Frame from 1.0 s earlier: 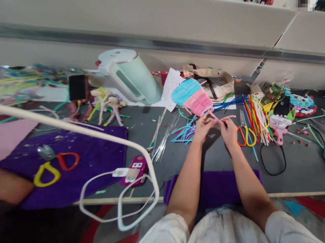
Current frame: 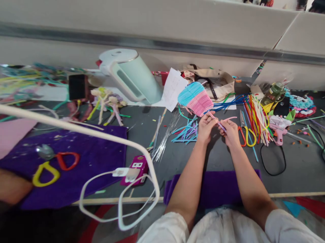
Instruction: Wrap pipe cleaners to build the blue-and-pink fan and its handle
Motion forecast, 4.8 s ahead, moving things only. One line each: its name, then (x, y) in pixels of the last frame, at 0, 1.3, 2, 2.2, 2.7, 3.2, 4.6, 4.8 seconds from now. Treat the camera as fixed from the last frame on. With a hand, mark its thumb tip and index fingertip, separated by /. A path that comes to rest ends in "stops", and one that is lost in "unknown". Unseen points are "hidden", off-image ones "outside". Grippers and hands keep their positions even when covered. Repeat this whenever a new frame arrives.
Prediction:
blue-and-pink pipe cleaner fan: (197, 100) (197, 94) (198, 97) (200, 99) (193, 97) (189, 103) (190, 99) (191, 100)
pink pipe cleaner: (227, 119) (226, 121) (227, 119) (226, 119) (227, 120) (224, 116) (215, 129) (215, 130)

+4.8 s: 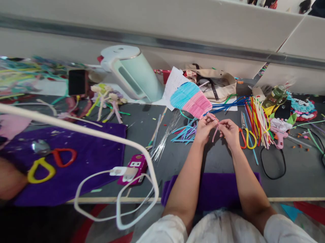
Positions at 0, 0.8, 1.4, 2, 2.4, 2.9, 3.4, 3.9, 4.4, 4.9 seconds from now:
blue-and-pink pipe cleaner fan: (192, 100) (188, 106) (187, 106) (184, 108) (184, 108) (184, 100) (186, 99) (187, 104) (183, 103) (179, 108)
pink pipe cleaner: (215, 132) (215, 131) (223, 124) (226, 119) (225, 118) (220, 124) (214, 129) (219, 130) (227, 122) (224, 119)
left hand: (219, 121)/(214, 118) (215, 120)/(210, 117) (217, 120)/(212, 117) (216, 118)/(211, 116) (216, 119)/(210, 116) (217, 120)/(213, 117) (217, 121)/(213, 118) (216, 120)/(211, 117) (217, 120)/(212, 118) (213, 118)/(207, 115)

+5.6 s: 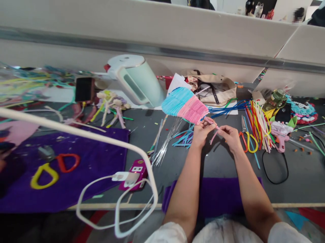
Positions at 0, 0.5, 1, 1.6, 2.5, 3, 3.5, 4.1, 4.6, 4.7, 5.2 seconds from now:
blue-and-pink pipe cleaner fan: (186, 105) (187, 109) (183, 107) (179, 112) (186, 104) (185, 105) (184, 109) (183, 107) (180, 111) stops
pink pipe cleaner: (214, 135) (214, 134) (226, 125) (223, 122) (212, 134) (214, 135) (214, 134) (223, 128) (222, 123) (222, 123) (222, 125)

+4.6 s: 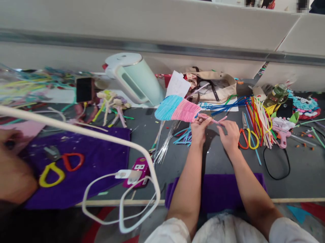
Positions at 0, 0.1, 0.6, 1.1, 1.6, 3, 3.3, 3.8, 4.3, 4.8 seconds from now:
blue-and-pink pipe cleaner fan: (179, 109) (179, 109) (180, 106) (183, 101) (182, 102) (198, 88) (199, 90) (189, 92) (187, 95) (190, 92)
pink pipe cleaner: (222, 119) (222, 119) (222, 122) (216, 127) (218, 126) (213, 130) (212, 132) (211, 131) (216, 128) (215, 126)
left hand: (211, 119)/(206, 117) (212, 119)/(206, 117) (214, 120)/(209, 118) (214, 122)/(209, 118) (214, 121)/(210, 117) (215, 121)/(212, 114) (215, 121)/(212, 114) (212, 119)/(208, 114) stops
right hand: (219, 126)/(219, 125) (219, 127)/(217, 125) (221, 126)/(218, 126) (218, 128)/(218, 129) (218, 127)/(218, 127) (215, 128)/(214, 130) (215, 129)/(214, 131) (214, 132)/(212, 130) (214, 130)/(214, 129) (215, 127)/(214, 129)

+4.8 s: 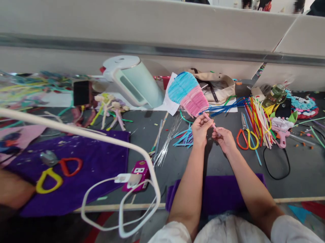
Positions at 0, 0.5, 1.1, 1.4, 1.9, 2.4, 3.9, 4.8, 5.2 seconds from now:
blue-and-pink pipe cleaner fan: (189, 94) (180, 100) (182, 102) (184, 95) (189, 93) (189, 93) (178, 101) (180, 103) (183, 102)

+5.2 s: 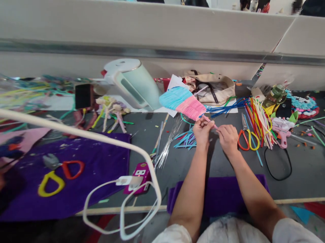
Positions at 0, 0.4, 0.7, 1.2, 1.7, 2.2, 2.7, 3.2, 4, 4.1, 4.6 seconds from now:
blue-and-pink pipe cleaner fan: (184, 103) (183, 102) (183, 98) (179, 107) (184, 101) (190, 97) (186, 108) (181, 106) (179, 112) (180, 113) (179, 106)

